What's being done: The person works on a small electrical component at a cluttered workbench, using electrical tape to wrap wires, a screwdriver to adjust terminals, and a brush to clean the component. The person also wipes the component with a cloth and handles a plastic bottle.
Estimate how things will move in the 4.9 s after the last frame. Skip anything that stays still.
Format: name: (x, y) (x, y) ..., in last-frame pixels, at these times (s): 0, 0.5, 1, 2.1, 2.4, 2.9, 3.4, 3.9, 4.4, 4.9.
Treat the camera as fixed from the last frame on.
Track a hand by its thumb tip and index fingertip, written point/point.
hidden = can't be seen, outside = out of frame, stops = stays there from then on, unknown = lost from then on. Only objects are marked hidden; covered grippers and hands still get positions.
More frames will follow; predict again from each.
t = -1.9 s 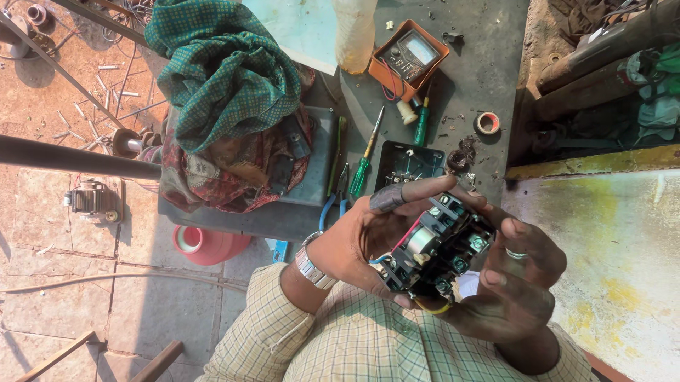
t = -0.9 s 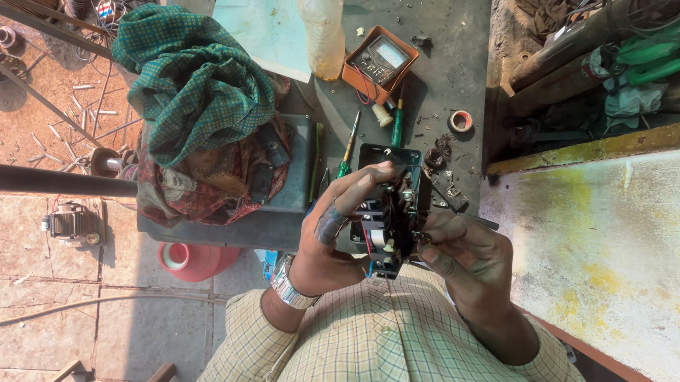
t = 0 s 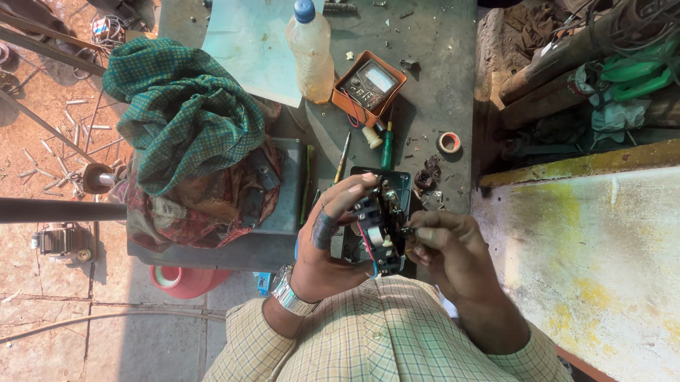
black electrical contactor with wires: (379, 227) (379, 212) (287, 183) (321, 188) (344, 214) (351, 234) (359, 233) (365, 234) (374, 234) (375, 242)
green-handled screwdriver with yellow collar: (388, 143) (388, 143) (388, 143) (468, 119) (430, 201) (360, 286) (361, 269) (344, 287) (370, 292) (370, 290)
left hand: (391, 253)/(362, 188) (378, 245)/(357, 168) (321, 207)/(242, 144) (342, 230)/(309, 150) (367, 249)/(333, 171) (351, 291)/(355, 178) (362, 286)/(361, 192) (374, 286)/(374, 187) (379, 287)/(377, 185) (380, 288)/(379, 190)
right hand: (423, 232)/(414, 233) (421, 224)/(423, 215) (449, 176)/(455, 172) (522, 125)/(513, 108) (510, 212)/(505, 172) (466, 252)/(434, 198) (453, 227)/(379, 220) (428, 217)/(394, 211) (451, 263)/(426, 217) (444, 248)/(424, 213)

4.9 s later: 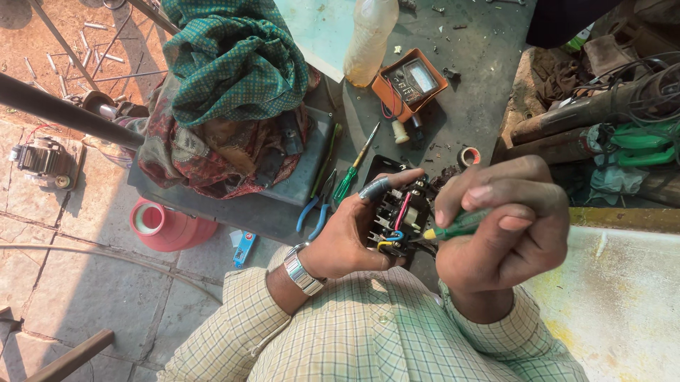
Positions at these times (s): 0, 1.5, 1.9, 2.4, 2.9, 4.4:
black electrical contactor with wires: (402, 221) (391, 219) (390, 213) (384, 209) (373, 189) (357, 186)
green-handled screwdriver with yellow collar: (457, 226) (477, 237) (484, 221) (476, 201) (510, 141) (435, 143)
left hand: (395, 266)/(419, 173) (393, 268)/(400, 178) (390, 262)/(397, 174) (391, 252)/(393, 166) (389, 231)/(372, 152) (379, 212)/(342, 151)
right hand: (513, 219)/(487, 190) (492, 248)/(494, 213) (493, 227)/(503, 189) (484, 203)/(498, 165) (519, 147)/(536, 146) (398, 216)/(395, 204)

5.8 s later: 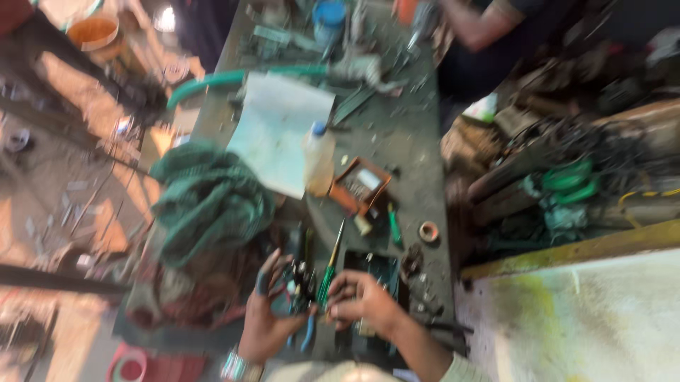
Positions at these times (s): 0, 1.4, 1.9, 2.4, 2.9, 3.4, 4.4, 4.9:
black electrical contactor with wires: (300, 289) (272, 277) (274, 279) (283, 284) (269, 287) (277, 296) (279, 287) (283, 288)
left hand: (316, 310)/(278, 250) (301, 294)/(234, 254) (307, 302)/(236, 254) (309, 306)/(244, 255) (301, 301)/(233, 270) (306, 303)/(244, 279) (307, 306)/(240, 261) (310, 310)/(245, 259)
right hand: (334, 308)/(331, 292) (336, 276)/(329, 262) (334, 296)/(332, 286) (327, 314)/(337, 302) (327, 307)/(329, 297) (321, 302)/(332, 301) (330, 310)/(334, 299) (332, 320)/(327, 299)

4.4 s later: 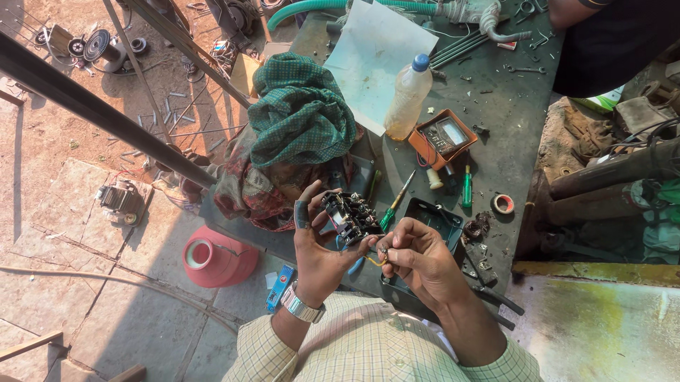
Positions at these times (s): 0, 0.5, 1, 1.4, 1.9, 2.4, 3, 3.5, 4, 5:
black electrical contactor with wires: (351, 219) (353, 220) (344, 218) (349, 217) (360, 204) (396, 196) (397, 215) (405, 243) (411, 242) (401, 245)
roll of black electrical tape: (503, 204) (503, 204) (503, 204) (503, 204) (503, 204) (495, 205) (449, 197) (456, 239) (456, 227) (418, 270)
left hand: (374, 243)/(320, 183) (376, 247)/(325, 184) (371, 245)/(313, 189) (374, 242)/(326, 186) (380, 231)/(338, 172) (398, 192)/(388, 175) (409, 223)/(399, 198) (413, 248)/(401, 215) (414, 266)/(412, 257) (410, 259)/(411, 249)
right hand: (393, 253)/(399, 245) (394, 262)/(392, 243) (397, 256)/(409, 250) (386, 253)/(379, 248) (434, 226)/(421, 223) (484, 216)/(492, 212) (436, 229)/(438, 218) (434, 257)/(439, 243) (449, 244)/(438, 237) (419, 279)/(404, 279)

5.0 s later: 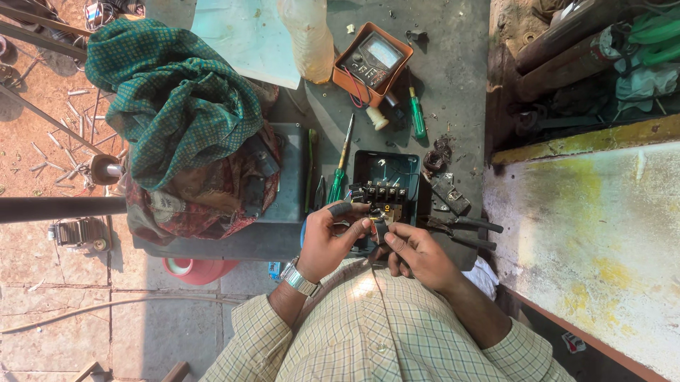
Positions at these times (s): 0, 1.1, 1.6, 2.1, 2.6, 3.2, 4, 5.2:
roll of black electrical tape: (380, 232) (380, 230) (375, 210) (368, 217) (384, 227) (371, 201) (371, 210) (379, 222)
left hand: (369, 222)/(368, 209) (363, 224)/(367, 222) (364, 226)/(362, 220) (358, 218)/(361, 211) (358, 217)/(361, 211) (358, 220)/(358, 208) (358, 209)/(356, 207) (365, 213)/(367, 216)
right hand: (388, 235)/(374, 238) (399, 251)/(377, 231) (368, 229)/(366, 202) (369, 237)/(365, 228) (415, 233)/(389, 223) (363, 223)/(362, 200) (366, 226)/(376, 204) (370, 223)/(373, 212)

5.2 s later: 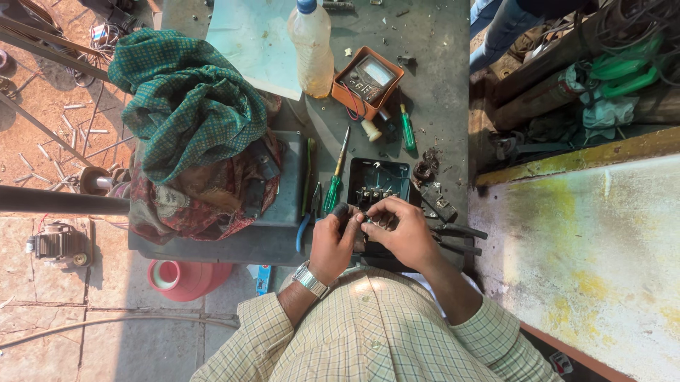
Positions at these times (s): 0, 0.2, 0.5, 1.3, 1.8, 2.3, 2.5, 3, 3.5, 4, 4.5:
roll of black electrical tape: (374, 223) (377, 223) (369, 232) (361, 230) (373, 206) (370, 200) (365, 202) (358, 212) (373, 221) hidden hidden
left hand: (361, 215)/(363, 219) (363, 217)/(363, 221) (364, 218)/(366, 221) (358, 210)/(358, 214) (358, 210)/(364, 213) (364, 221)/(364, 216) (365, 217)/(359, 203) (357, 219)/(358, 212) (357, 222)/(358, 223) stops
right hand: (365, 225)/(368, 216) (368, 226)/(370, 217) (372, 222)/(370, 219) (365, 245)/(372, 238) (389, 223)/(388, 192) (365, 222)/(375, 182) (366, 222)/(369, 187) (360, 225)/(356, 199) (362, 226)/(372, 220) (357, 228)/(362, 225) (359, 239)/(359, 236)

